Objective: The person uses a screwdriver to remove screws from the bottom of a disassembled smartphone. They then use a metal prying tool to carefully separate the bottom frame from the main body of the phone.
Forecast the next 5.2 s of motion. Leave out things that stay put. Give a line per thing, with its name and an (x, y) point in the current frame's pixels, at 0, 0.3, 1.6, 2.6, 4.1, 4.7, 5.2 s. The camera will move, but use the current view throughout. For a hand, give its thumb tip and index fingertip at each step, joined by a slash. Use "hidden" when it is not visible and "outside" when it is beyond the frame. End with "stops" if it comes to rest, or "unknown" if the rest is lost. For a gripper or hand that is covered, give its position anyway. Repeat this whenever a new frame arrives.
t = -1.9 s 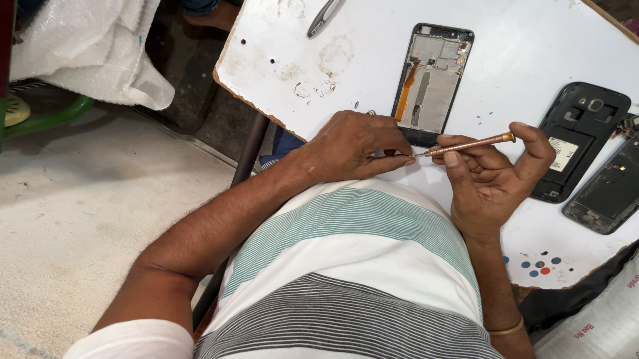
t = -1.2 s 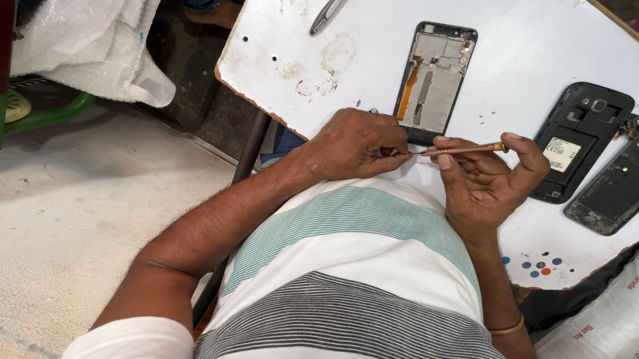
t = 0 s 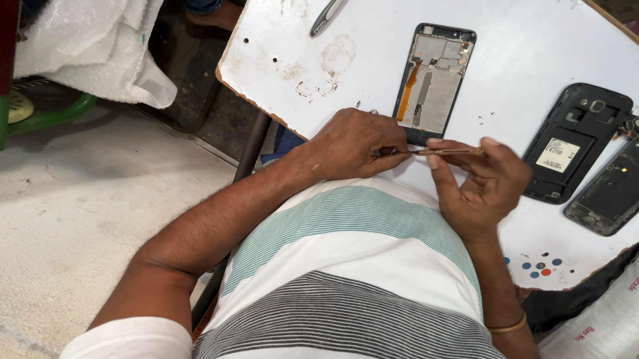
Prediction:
copper-colored precision screwdriver: (451, 152) (506, 137) (564, 132) (545, 138) (530, 161) (521, 157) (513, 139)
left hand: (404, 159)/(394, 154) (405, 161)/(391, 152) (389, 156)/(386, 148) (464, 149)/(458, 124) (455, 156)/(458, 147) (455, 155)/(457, 147) (411, 141)/(409, 117)
right hand: (437, 155)/(486, 139) (485, 136)/(550, 130) (545, 130)/(616, 136) (523, 137)/(598, 138) (507, 156)/(582, 161) (497, 155)/(575, 157) (495, 140)/(562, 132)

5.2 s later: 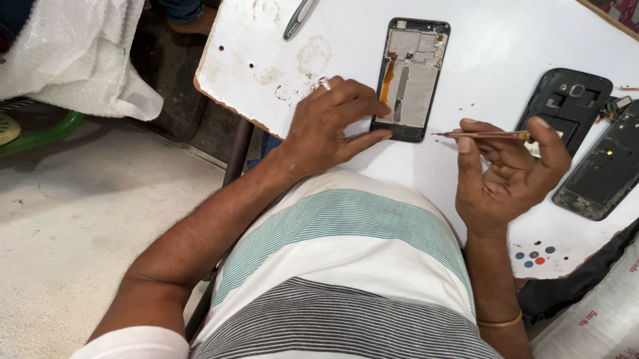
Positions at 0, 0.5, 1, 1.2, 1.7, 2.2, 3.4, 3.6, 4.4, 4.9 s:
copper-colored precision screwdriver: (484, 135) (466, 135) (459, 136) (466, 136) (475, 136) (476, 137) (470, 142) (474, 136) (461, 134) (457, 133)
left hand: (388, 141)/(384, 117) (385, 148)/(380, 123) (385, 148)/(380, 123) (386, 149)/(380, 124) (421, 151)/(419, 131) (419, 146)/(415, 136) (418, 146)/(416, 129) (415, 155)/(413, 129) (397, 157)/(396, 134) (397, 159)/(397, 134)
right hand: (468, 136)/(529, 126) (455, 136)/(502, 128) (447, 139)/(488, 129) (454, 138)/(504, 128) (460, 136)/(518, 129) (461, 137)/(519, 131) (455, 142)/(513, 132) (463, 137)/(519, 129) (449, 135)/(497, 123) (446, 136)/(491, 124)

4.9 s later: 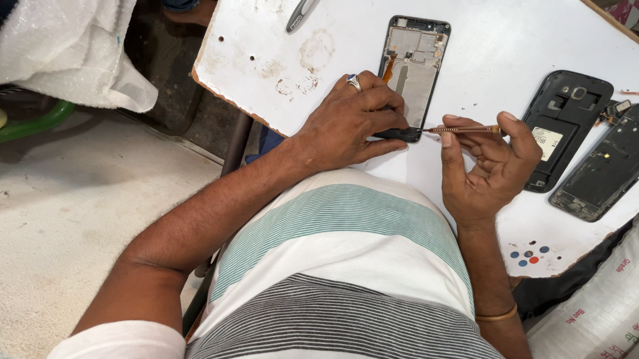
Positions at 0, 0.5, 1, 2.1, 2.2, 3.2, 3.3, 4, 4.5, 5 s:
copper-colored precision screwdriver: (462, 130) (460, 130) (455, 129) (445, 123) (444, 121) (450, 122) (448, 117) (454, 114) (450, 114) (445, 116)
right hand: (451, 133)/(497, 121) (449, 133)/(496, 118) (439, 130)/(487, 112) (422, 123)/(471, 102) (424, 126)/(473, 101) (426, 124)/(478, 102) (426, 126)/(477, 97) (427, 122)/(485, 93) (426, 127)/(477, 93) (425, 121)/(477, 91)

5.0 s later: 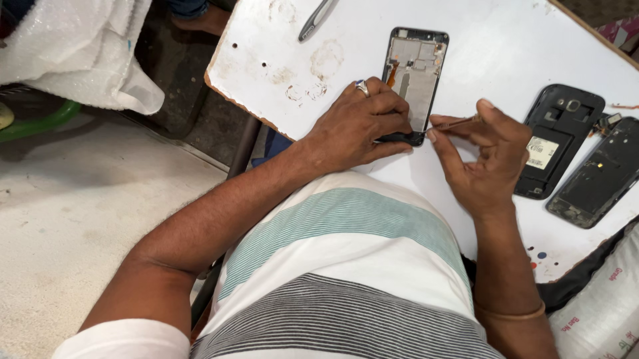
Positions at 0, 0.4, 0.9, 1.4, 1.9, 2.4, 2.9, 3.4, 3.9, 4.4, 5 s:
copper-colored precision screwdriver: (452, 125) (449, 120) (453, 120) (450, 127) (509, 149) (503, 151) (513, 149) (540, 149) (521, 131) (521, 132) (474, 126)
left hand: (405, 156)/(403, 133) (406, 154)/(405, 132) (404, 157)/(402, 134) (404, 156)/(402, 134) (406, 183)/(415, 153) outside unknown
right hand: (432, 129)/(485, 101) (426, 124)/(475, 96) (430, 125)/(480, 96) (428, 125)/(475, 109) (485, 140)/(557, 137) (480, 147)/(549, 145) (488, 144)/(563, 139) (520, 139)/(595, 140) (511, 131)/(561, 118) (515, 135)/(566, 111) (479, 126)/(514, 96)

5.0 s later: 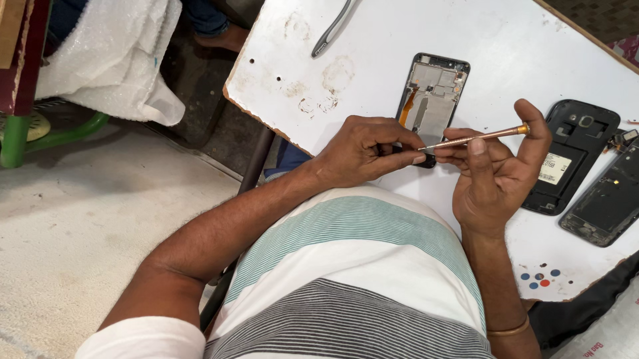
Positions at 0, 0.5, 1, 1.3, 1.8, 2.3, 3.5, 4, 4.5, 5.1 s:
copper-colored precision screwdriver: (475, 139) (478, 147) (462, 160) (487, 155) (491, 150) (502, 144) (446, 156) (439, 160) (427, 159) (417, 165)
left hand: (418, 161)/(420, 152) (417, 161)/(421, 155) (416, 160)/(418, 155) (417, 165)/(422, 141) (397, 168)/(400, 142) (406, 164)/(407, 132) (406, 170)/(409, 138) (404, 170)/(404, 142) (401, 167)/(399, 144) (387, 171)/(389, 154)
right hand: (480, 139)/(515, 110) (475, 149)/(519, 124) (450, 160)/(501, 140) (474, 154)/(546, 139) (477, 151)/(536, 132) (488, 148)/(555, 134) (439, 154)/(477, 135) (430, 157)/(463, 137) (416, 163)/(441, 148) (399, 176)/(407, 161)

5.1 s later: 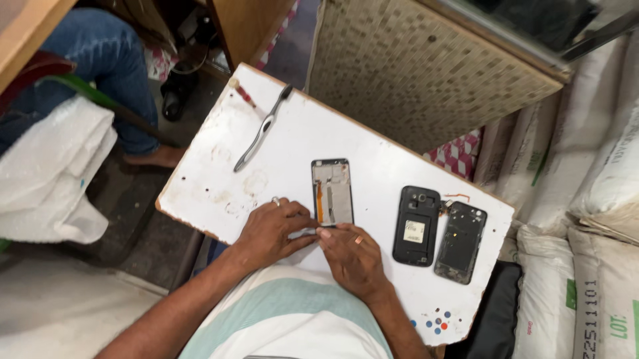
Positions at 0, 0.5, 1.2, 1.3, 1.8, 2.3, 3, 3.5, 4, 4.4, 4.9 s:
copper-colored precision screwdriver: (333, 232) hidden hidden hidden hidden (336, 231) (332, 225) (328, 226) (334, 241) (337, 251) (340, 248)
left hand: (313, 240)/(314, 225) (315, 247)/(316, 234) (315, 256)/(313, 243) (315, 257)/(312, 243) (318, 259)/(314, 244) (313, 245)/(317, 225) (310, 224)/(317, 217) (311, 224)/(317, 217) (308, 229)/(315, 222) (314, 254)/(320, 247) (314, 260)/(320, 252)
right hand: (322, 243)/(325, 230) (324, 245)/(330, 229) (325, 247)/(329, 228) (325, 249)/(329, 228) (327, 252)/(332, 232) (329, 237)/(343, 213) (325, 231)/(337, 208) (320, 229)/(332, 210) (321, 239)/(334, 220) (331, 254)/(343, 228) (333, 256)/(343, 232)

